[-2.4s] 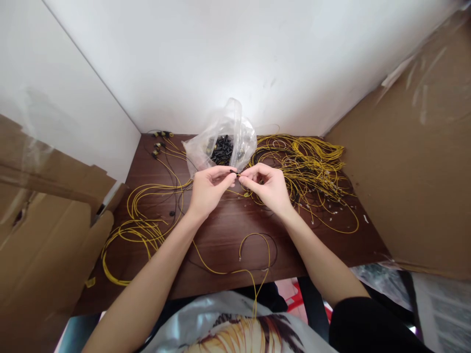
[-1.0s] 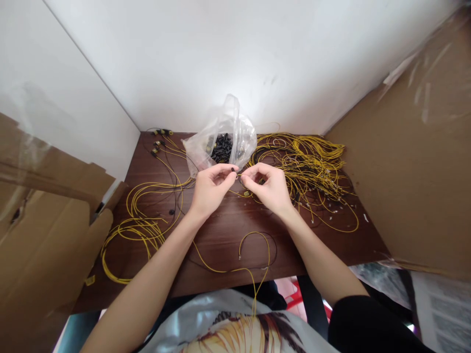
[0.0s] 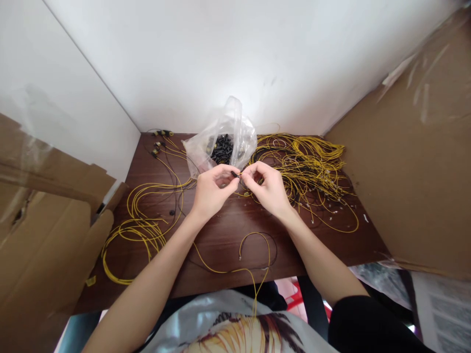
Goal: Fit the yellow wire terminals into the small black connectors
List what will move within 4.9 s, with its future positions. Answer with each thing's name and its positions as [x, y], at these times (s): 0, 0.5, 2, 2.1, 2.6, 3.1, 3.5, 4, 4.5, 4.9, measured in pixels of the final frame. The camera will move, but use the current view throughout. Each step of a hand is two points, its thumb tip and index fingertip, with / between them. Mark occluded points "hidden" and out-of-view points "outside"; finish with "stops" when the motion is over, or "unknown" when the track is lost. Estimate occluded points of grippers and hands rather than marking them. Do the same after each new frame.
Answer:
small black connector: [235, 175] [235, 175] [231, 173] [230, 173] [229, 174] [224, 173] [222, 172] hidden hidden hidden
left hand: [241, 181]/[241, 174] [243, 180]/[242, 174] [240, 176]/[241, 173] [239, 176]/[240, 174] [239, 175]/[240, 177] [234, 172]/[235, 173] [234, 172]/[235, 172] [236, 175]/[239, 176] [241, 178]/[245, 180] [242, 180]/[247, 181]
right hand: [244, 176]/[243, 180] [244, 175]/[244, 180] [244, 171]/[245, 175] [244, 171]/[245, 175] [241, 174]/[241, 176] [249, 168]/[249, 167] [249, 168]/[248, 173] [245, 180]/[244, 185] [246, 182]/[247, 187] [246, 181]/[247, 189]

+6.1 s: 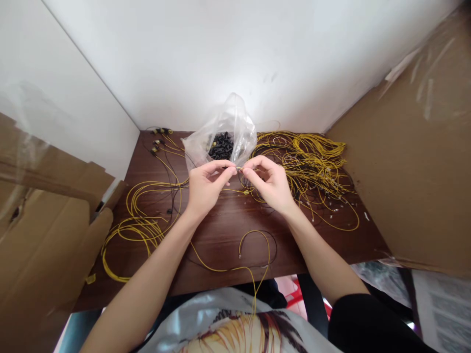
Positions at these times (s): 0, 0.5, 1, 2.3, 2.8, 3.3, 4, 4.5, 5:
left hand: [236, 169]/[236, 167] [237, 170]/[238, 167] [238, 170]/[238, 167] [237, 169]/[237, 167] [240, 172]/[240, 169] [238, 171]/[240, 173] [239, 173]/[242, 174] [238, 174]/[242, 179] [234, 170]/[237, 173]
right hand: [245, 169]/[245, 172] [243, 172]/[244, 174] [244, 171]/[243, 174] [247, 172]/[241, 173] [245, 174]/[239, 177] [240, 175]/[237, 172] [242, 171]/[238, 180] [238, 175]/[243, 185] [239, 176]/[238, 181]

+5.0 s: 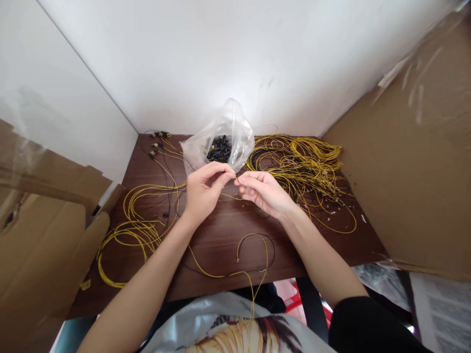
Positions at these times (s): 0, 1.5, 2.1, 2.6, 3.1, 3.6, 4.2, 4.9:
left hand: [232, 173]/[234, 177] [235, 176]/[238, 180] [231, 174]/[235, 179] [231, 173]/[235, 177] [233, 174]/[237, 178] [235, 176]/[237, 171] [234, 175]/[233, 169] [232, 174]/[227, 163]

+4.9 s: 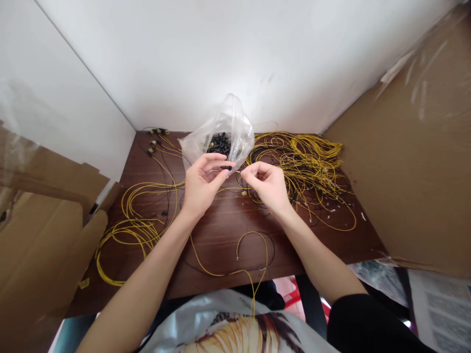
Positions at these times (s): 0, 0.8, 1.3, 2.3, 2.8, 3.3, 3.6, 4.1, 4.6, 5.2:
small black connector: [227, 168] [234, 172] stops
left hand: [232, 171]/[227, 160] [236, 178]/[236, 167] [236, 178]/[237, 168] [236, 178]/[239, 171] [238, 179]/[240, 173] [238, 176]/[235, 172] [238, 177]/[236, 172] [238, 178]/[238, 172] stops

